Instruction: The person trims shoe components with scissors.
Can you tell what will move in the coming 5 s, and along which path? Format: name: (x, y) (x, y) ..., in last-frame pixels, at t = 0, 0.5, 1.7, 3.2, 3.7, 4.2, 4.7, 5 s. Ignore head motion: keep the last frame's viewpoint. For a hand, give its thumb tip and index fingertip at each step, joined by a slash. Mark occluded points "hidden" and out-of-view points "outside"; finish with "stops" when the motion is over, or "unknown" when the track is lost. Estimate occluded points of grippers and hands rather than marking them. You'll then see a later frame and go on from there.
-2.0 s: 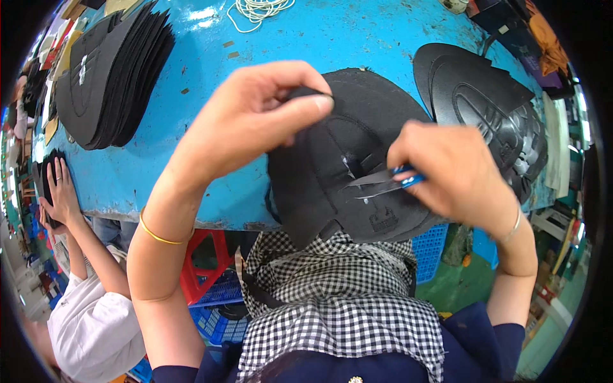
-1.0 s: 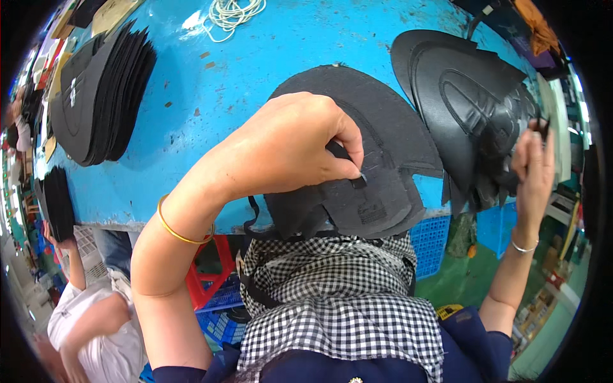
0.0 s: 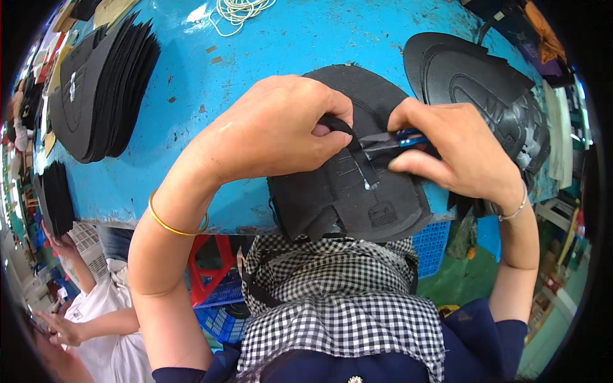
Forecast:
blue-handled thread snips: (397, 142) (367, 192) (406, 176) (326, 195) (464, 153) (407, 245) (537, 185) (572, 157)
long black ribbon: (339, 126) (308, 89) (345, 147) (298, 32) (136, 138) (82, 190) (45, 245) (358, 153)
black shoe upper: (354, 155) (342, 154) (478, 111) (478, 111) (478, 111) (478, 111) hidden hidden
black shoe upper: hidden hidden (368, 154) (350, 148) (424, 142) (415, 191) (494, 154) (495, 134)
left hand: (341, 137)/(334, 124) (320, 103)/(321, 97) (350, 162)/(345, 147) (248, 41)/(268, 34) unknown
right hand: (396, 153)/(407, 132) (372, 190)/(377, 160) (415, 175)/(416, 164) (356, 188)/(359, 167) (443, 159)/(432, 154) (419, 243)/(426, 232) (523, 187)/(523, 172) (562, 161)/(555, 143)

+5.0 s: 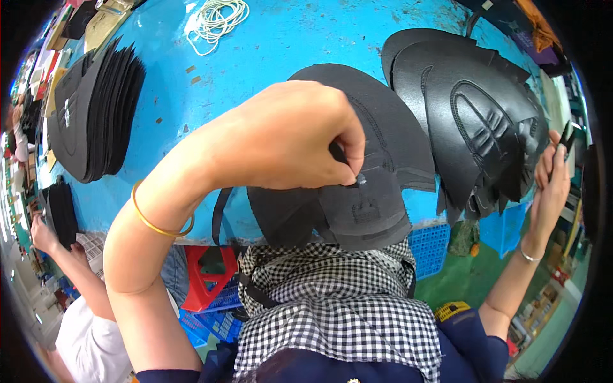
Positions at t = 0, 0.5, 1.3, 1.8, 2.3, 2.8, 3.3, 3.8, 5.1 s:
blue-handled thread snips: (566, 140) (398, 189) (381, 142) (331, 197) (369, 194) (405, 192) (381, 173) (368, 140) (446, 175)
long black ribbon: (339, 155) (354, 164) (342, 129) (339, 67) (330, 165) (345, 167) (335, 148) (330, 135) (353, 165)
black shoe upper: (366, 163) (366, 163) (366, 163) (341, 157) (487, 103) (466, 121) (466, 121) (466, 121) hidden
left hand: (340, 171)/(343, 163) (356, 170)/(350, 153) (332, 133)/(336, 126) (322, 67)/(330, 66) (350, 182)/(348, 173) (344, 173)/(341, 161) (335, 156)/(333, 146) (332, 143)/(329, 132) (353, 176)/(351, 167)
right hand: (556, 146)/(548, 127) (403, 191)/(406, 180) (380, 149)/(392, 129) (353, 203)/(350, 181) (543, 131)/(533, 107) (405, 192)/(407, 181) (387, 175)/(390, 165) (367, 152)/(381, 134) (443, 174)/(444, 161)

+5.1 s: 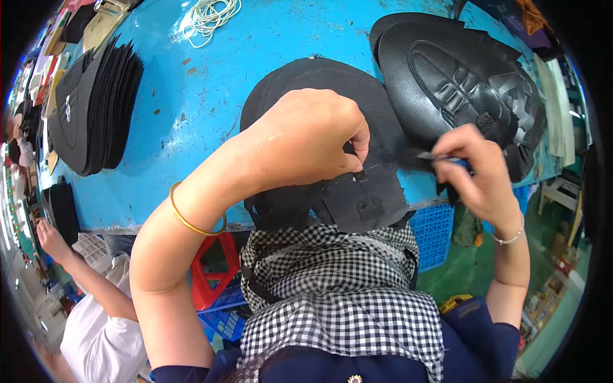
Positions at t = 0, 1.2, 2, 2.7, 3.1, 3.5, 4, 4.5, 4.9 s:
blue-handled thread snips: (448, 159) (380, 137) (380, 152) (380, 165) (377, 151) (370, 127) (331, 182) (324, 170) (525, 81)
long black ribbon: (351, 151) (341, 123) (308, 131) (339, 140) (330, 122) (326, 119) (252, 28) (267, 43) (316, 140)
black shoe upper: (364, 158) (364, 158) (474, 90) (445, 91) (445, 91) (445, 91) (445, 91) (445, 91) hidden
black shoe upper: hidden hidden (338, 151) (338, 151) (338, 151) (338, 151) (319, 140) (315, 139) (458, 90)
left hand: (352, 162)/(349, 153) (338, 133)/(337, 121) (335, 156)/(328, 151) (342, 154)/(337, 143) (330, 134)/(325, 119) (326, 126)/(324, 117) (234, 41)/(261, 38) (201, 46)/(219, 49) (323, 157)/(322, 147)
right hand: (445, 159)/(445, 144) (379, 149)/(393, 130) (540, 104)/(531, 81) (390, 165)/(393, 156) (383, 158)/(382, 146) (366, 138)/(378, 117) (351, 184)/(348, 161) (341, 156)/(345, 150) (525, 94)/(517, 78)

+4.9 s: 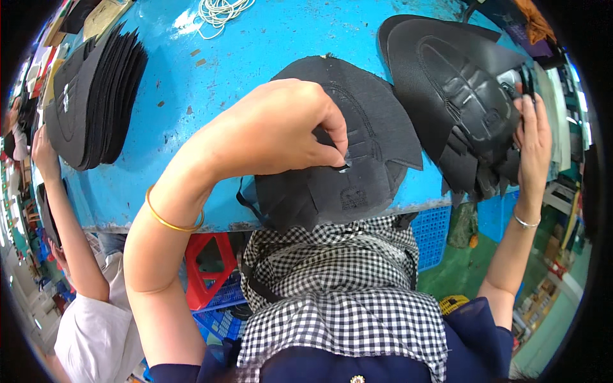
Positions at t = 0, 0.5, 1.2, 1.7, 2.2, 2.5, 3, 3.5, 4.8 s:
blue-handled thread snips: (527, 88) (377, 167) (383, 128) (344, 157) (355, 116) (370, 136) (389, 167) (364, 145) hidden
long black ribbon: (326, 139) (329, 129) (330, 113) (305, 73) (282, 56) (295, 132) (329, 144) (315, 127) (273, 130)
black shoe upper: (463, 94) (450, 79) (450, 79) (450, 79) (450, 79) hidden hidden hidden hidden
black shoe upper: (350, 144) (350, 144) (350, 144) (320, 146) (327, 136) (476, 90) (454, 89) (454, 89) hidden
black shoe upper: hidden hidden hidden hidden hidden (343, 146) (343, 146) (343, 146) (458, 72)
left hand: (333, 155)/(331, 146) (333, 136)/(323, 120) (323, 119)/(324, 111) (318, 93)/(319, 95) (251, 62)/(275, 52) (324, 150)/(316, 146) (336, 158)/(329, 146) (317, 136)/(310, 125) (323, 141)/(314, 133)
right hand: (527, 100)/(519, 85) (383, 166)/(389, 160) (381, 139)/(395, 123) (360, 160)/(351, 137) (346, 124)/(346, 106) (538, 99)/(520, 83) (395, 165)/(397, 154) (373, 148)/(376, 138) (510, 87)/(501, 54)

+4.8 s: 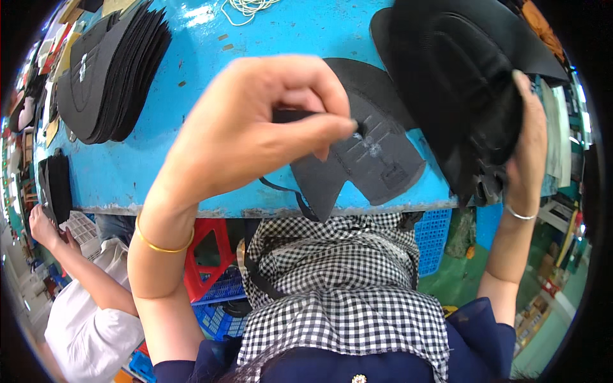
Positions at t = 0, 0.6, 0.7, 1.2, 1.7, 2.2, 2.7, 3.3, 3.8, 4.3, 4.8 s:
blue-handled thread snips: hidden (406, 154) (394, 150) (378, 128) (372, 117) (352, 187) (363, 187) (449, 143) (544, 134) (508, 96) (444, 111)
long black ribbon: (297, 116) (349, 136) (348, 135) (332, 119) (328, 109) (320, 106) (274, 245) hidden hidden hidden hidden
black shoe upper: (465, 81) (406, 58) (406, 58) (406, 58) (406, 58) (406, 58) (406, 58) (406, 58) hidden hidden hidden
black shoe upper: (362, 144) (362, 144) (362, 144) (362, 144) (362, 144) (350, 136) (347, 131) (423, 117) (392, 84) (418, 169) (348, 206)
large stack of black shoe uppers: (469, 153) (469, 153) (469, 153) (469, 153) (469, 153) (469, 153) (469, 153) (469, 153) (480, 114) (458, 114) (393, 139)
left hand: (343, 130)/(335, 122) (358, 144)/(351, 133) (355, 140)/(347, 128) (336, 124)/(330, 113) (329, 118)/(329, 105) (326, 114)/(323, 103) (276, 255)/(275, 248) (300, 209)/(320, 188) (368, 72)/(386, 10) (354, 123)/(341, 67) (278, 198)/(232, 83)
right hand: (512, 96)/(505, 66) (415, 156)/(418, 142) (406, 152)/(411, 142) (388, 133)/(388, 120) (376, 128)/(385, 107) (367, 189)/(364, 161) (378, 189)/(371, 154) (448, 135)/(444, 118) (543, 131)/(536, 122) (501, 97)/(496, 112) (429, 104)/(392, 95)

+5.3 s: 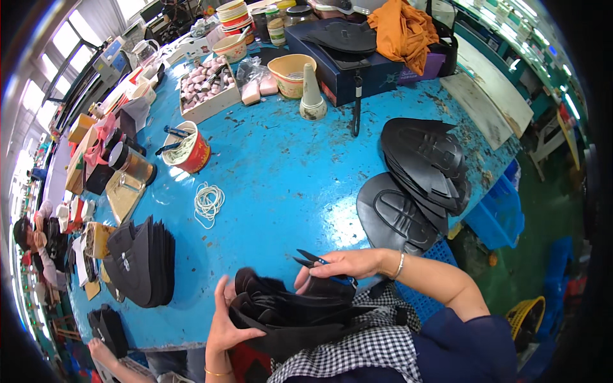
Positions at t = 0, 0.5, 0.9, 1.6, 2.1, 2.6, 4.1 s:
blue-handled thread snips: (320, 262) (317, 265) (358, 215) (364, 218) stops
black shoe upper: (292, 340) (303, 332) (280, 330) hidden hidden hidden hidden
large stack of black shoe uppers: (292, 311) (302, 312) (277, 315) (269, 249) (276, 241) (275, 243) (228, 278)
left hand: (266, 334)/(238, 281) (279, 338)/(273, 295) (249, 341)/(240, 305) (265, 298)/(210, 266) (262, 292)/(195, 265) (258, 276)/(248, 262) (188, 281)/(168, 268)
right hand: (312, 277)/(296, 289) (311, 278)/(299, 272) (351, 224)/(352, 186) (316, 271)/(313, 205) (318, 265)/(317, 201) (317, 276)/(316, 211) (414, 121)/(419, 121)

